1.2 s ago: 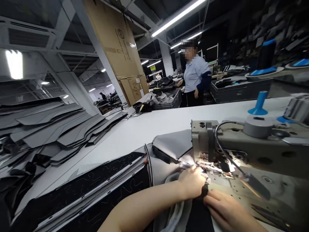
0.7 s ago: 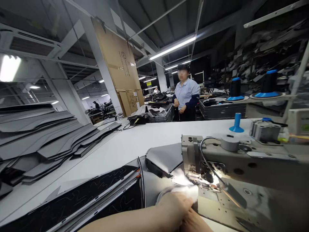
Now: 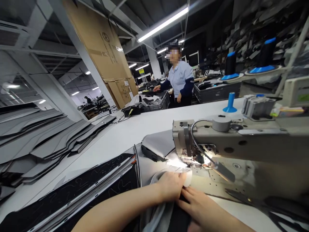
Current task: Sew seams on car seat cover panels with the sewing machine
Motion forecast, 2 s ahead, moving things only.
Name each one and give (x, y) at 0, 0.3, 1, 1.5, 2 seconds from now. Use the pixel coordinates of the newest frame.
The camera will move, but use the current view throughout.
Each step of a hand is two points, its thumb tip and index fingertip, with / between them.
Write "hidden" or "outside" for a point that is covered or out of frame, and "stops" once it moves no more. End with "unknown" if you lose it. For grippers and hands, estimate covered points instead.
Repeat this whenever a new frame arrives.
black and grey car seat cover with orange stripe: (128, 182) (130, 193) (134, 188) (133, 192) (134, 192)
left hand: (180, 191)/(184, 179) (178, 183)/(185, 165) (182, 186)/(189, 174) (178, 179)/(191, 172) (181, 177)/(189, 171)
right hand: (184, 215)/(175, 201) (187, 200)/(179, 190) (192, 204)/(183, 192) (194, 204)/(183, 191) (195, 207)/(181, 191)

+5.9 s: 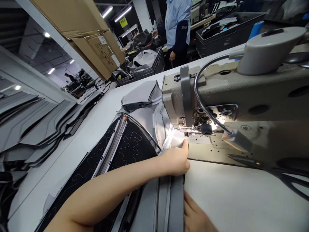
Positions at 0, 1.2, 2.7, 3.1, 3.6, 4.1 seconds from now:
black and grey car seat cover with orange stripe: (128, 161) (118, 185) (126, 146) (129, 135) (130, 124) (132, 119)
left hand: (185, 166)/(185, 140) outside/(152, 213) (165, 171)/(180, 162) (174, 163)/(182, 162) (174, 145)/(181, 144) (172, 130)/(179, 132)
right hand: (176, 214)/(164, 213) outside/(171, 229) (193, 214)/(179, 205) (190, 200)/(179, 187) (184, 175)/(179, 162) (187, 172)/(179, 158)

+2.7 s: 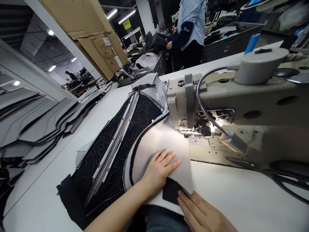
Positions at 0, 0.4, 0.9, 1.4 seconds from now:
black and grey car seat cover with orange stripe: (128, 145) (132, 135) (133, 124) (134, 119)
left hand: (165, 170)/(180, 162) (174, 163)/(181, 162) (174, 146)/(181, 145) (173, 132)/(179, 134)
right hand: (191, 210)/(178, 202) (189, 197)/(178, 185) (184, 174)/(179, 161) (186, 171)/(179, 158)

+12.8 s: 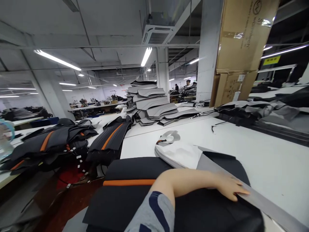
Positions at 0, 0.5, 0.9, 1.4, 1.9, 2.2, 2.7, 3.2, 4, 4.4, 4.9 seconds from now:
black and grey car seat cover with orange stripe: (181, 190) (195, 182) (192, 190) (212, 189) (230, 207) (231, 208) (234, 214) (236, 216) (229, 219) (225, 213) (224, 185)
left hand: (236, 198)/(249, 193) (218, 180)/(213, 169) outside outside outside outside outside outside outside outside outside

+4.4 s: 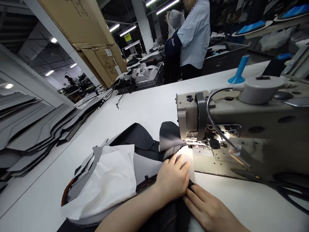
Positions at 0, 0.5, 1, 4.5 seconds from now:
black and grey car seat cover with orange stripe: (131, 180) (131, 154) (133, 176) (138, 197)
left hand: (188, 172)/(189, 161) (184, 156)/(180, 153) (181, 177)/(183, 174) (167, 167)/(170, 155)

